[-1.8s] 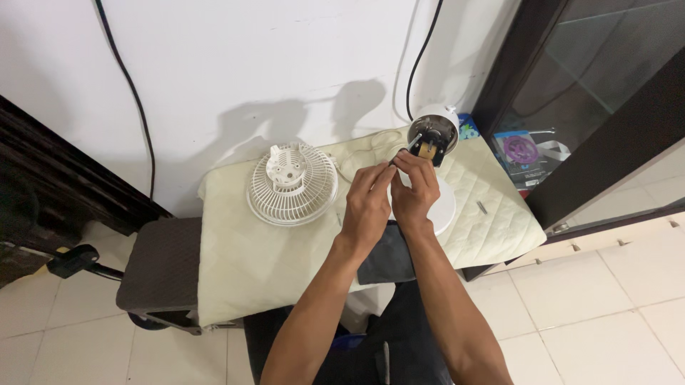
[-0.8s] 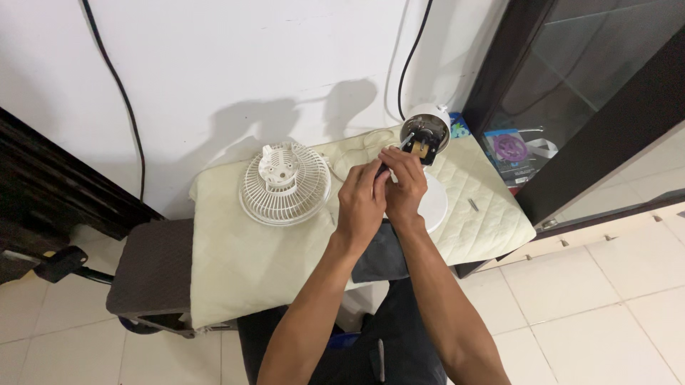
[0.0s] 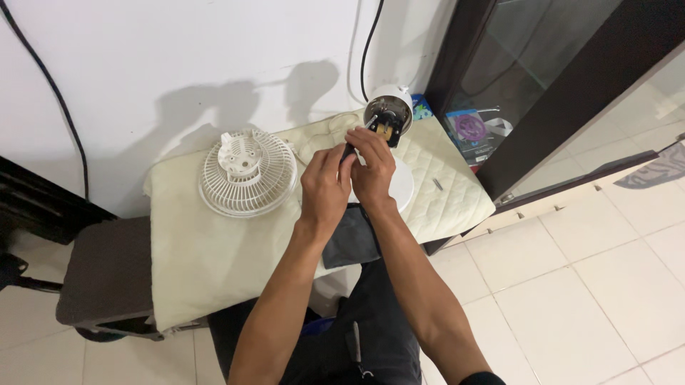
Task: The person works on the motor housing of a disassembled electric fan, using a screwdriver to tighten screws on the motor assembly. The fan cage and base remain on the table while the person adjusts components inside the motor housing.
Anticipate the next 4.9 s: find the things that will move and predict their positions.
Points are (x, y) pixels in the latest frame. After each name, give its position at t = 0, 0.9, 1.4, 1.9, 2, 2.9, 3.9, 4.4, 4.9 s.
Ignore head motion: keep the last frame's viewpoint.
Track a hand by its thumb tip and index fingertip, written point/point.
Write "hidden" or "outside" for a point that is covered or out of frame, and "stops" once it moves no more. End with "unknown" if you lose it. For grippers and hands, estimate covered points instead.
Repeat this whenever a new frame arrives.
black-handled screwdriver: (351, 148) (348, 142) (356, 146) (355, 139) (355, 140) (363, 134) (361, 142) (368, 132) (357, 159)
left hand: (351, 156)/(344, 143) (346, 152)/(338, 139) (354, 150)/(360, 149) (355, 144)/(356, 133) (356, 146)/(358, 134) (355, 153)/(360, 132) (365, 139)/(364, 121) (359, 160)/(361, 133) (363, 143)/(374, 138)
right hand: (350, 152)/(349, 134) (373, 148)/(373, 120) (389, 126)/(392, 90) (382, 132)/(395, 90) (381, 132)/(394, 90) (383, 128)/(399, 88) (384, 131)/(398, 90) (384, 132)/(398, 89) (405, 130)/(409, 91)

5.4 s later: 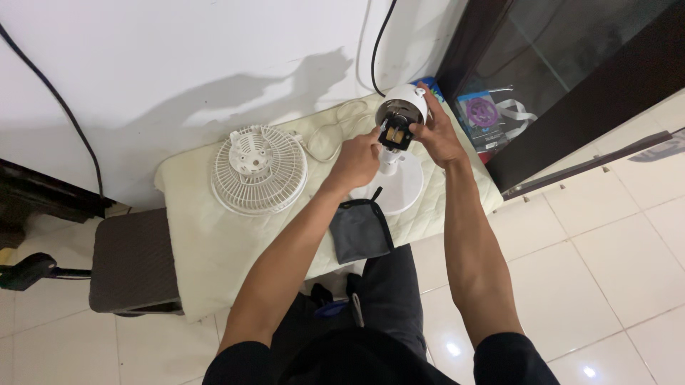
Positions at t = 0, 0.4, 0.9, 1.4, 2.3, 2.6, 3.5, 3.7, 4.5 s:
black-handled screwdriver: (379, 133) (376, 143) (380, 127) (370, 145) (382, 131) (384, 128) (385, 125) (385, 123) (384, 131)
left hand: (380, 143)/(380, 119) (378, 141)/(381, 122) (369, 154)/(377, 122) (371, 150)/(373, 128) (382, 136)/(383, 131) (375, 151)/(376, 127) (382, 144)/(380, 123) (379, 149)/(378, 121) (377, 147)/(381, 129)
right hand: (408, 128)/(420, 86) (411, 127)/(421, 85) (404, 146)/(420, 84) (397, 138)/(430, 90) (402, 121)/(394, 141) (400, 122)/(392, 141) (397, 123)/(389, 140) (397, 122)/(389, 141) (408, 137)/(426, 83)

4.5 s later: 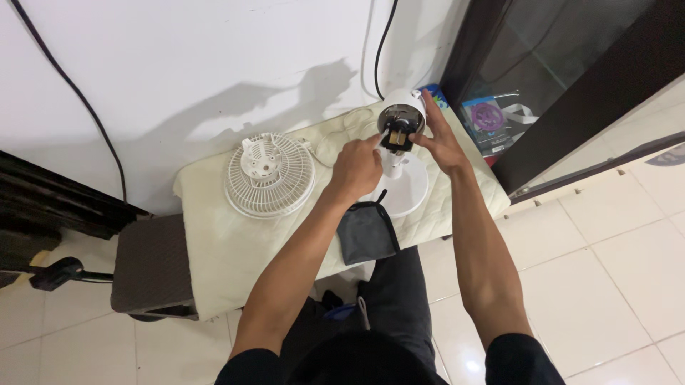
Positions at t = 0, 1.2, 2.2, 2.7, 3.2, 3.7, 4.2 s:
black-handled screwdriver: (382, 135) (380, 132) (380, 135) (372, 158) (381, 133) stops
left hand: (376, 151)/(380, 133) (376, 144)/(381, 133) (383, 143)/(382, 136) (384, 139)/(388, 127) (382, 145)/(386, 126) (386, 152)/(386, 124) (380, 153)/(384, 126)

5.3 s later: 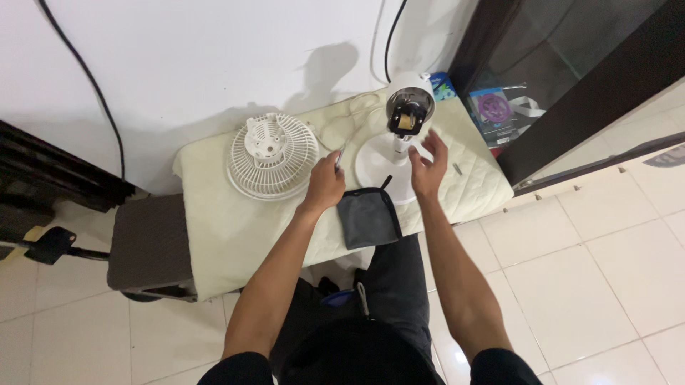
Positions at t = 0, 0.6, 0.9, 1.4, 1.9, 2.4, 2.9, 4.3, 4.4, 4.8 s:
black-handled screwdriver: (338, 160) (309, 202) (310, 211) (317, 221) stops
long thin metal screw: hidden (322, 189) (322, 189) (330, 188) (339, 187) hidden hidden hidden hidden hidden
left hand: (339, 169)/(338, 151) (319, 216)/(310, 203) (319, 214)/(309, 208) (313, 197)/(313, 191) (333, 182)/(338, 182) (374, 163)/(377, 160) (420, 137)/(428, 128) (418, 132)/(432, 120) (418, 129)/(433, 118) (426, 122)/(433, 116)
right hand: (410, 148)/(431, 130) (349, 189)/(351, 187) (329, 200)/(332, 200) (328, 195)/(332, 194) (349, 186)/(346, 182) (409, 148)/(415, 140) (425, 126)/(443, 97) (426, 119)/(435, 87) stops

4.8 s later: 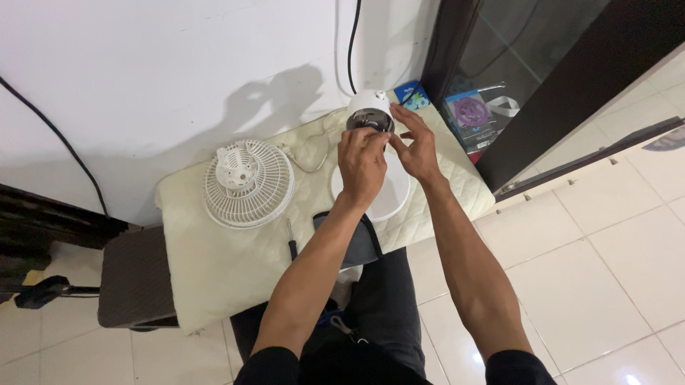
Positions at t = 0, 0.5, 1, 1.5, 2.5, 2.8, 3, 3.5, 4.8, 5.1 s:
black-handled screwdriver: (292, 243) (292, 243) (292, 243) (292, 243) (292, 243) (292, 243) (292, 243) (292, 243) (330, 203) (358, 166)
left hand: (383, 140)/(388, 134) (383, 138)/(382, 128) (354, 124)/(351, 105) (361, 125)/(352, 109) (360, 121)/(365, 100) (361, 120)/(362, 98) (341, 148)/(341, 129) (297, 226)/(297, 225) (322, 220)/(323, 200) (354, 181)/(351, 164)
right hand: (387, 137)/(390, 108) (386, 138)/(390, 107) (383, 133)/(392, 107) (380, 140)/(392, 108) (378, 136)/(404, 103) (379, 140)/(408, 101) (380, 146)/(417, 108) (317, 216)/(321, 214) (350, 185)/(346, 187) (385, 149)/(390, 145)

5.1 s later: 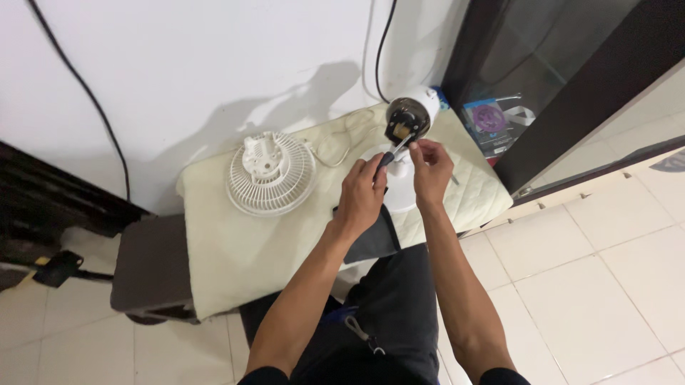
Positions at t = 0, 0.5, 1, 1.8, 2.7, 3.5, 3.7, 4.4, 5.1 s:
black-handled screwdriver: (390, 156) (392, 145) (391, 143) (398, 144) (407, 138) (396, 160) (396, 161) (392, 154) (396, 152)
left hand: (384, 171)/(382, 154) (387, 157)/(385, 142) (385, 156)/(383, 140) (390, 166)/(403, 143) (399, 162)/(405, 135) (396, 171)/(392, 156) (390, 169)/(392, 154) (386, 168)/(385, 154) (388, 161)/(380, 153)
right hand: (412, 144)/(416, 141) (411, 133)/(428, 98) (411, 130)/(428, 97) (412, 131)/(429, 98) (401, 152)/(387, 151) (403, 150)/(389, 150) (402, 145)/(389, 145) (400, 140)/(387, 139) (424, 141)/(416, 139)

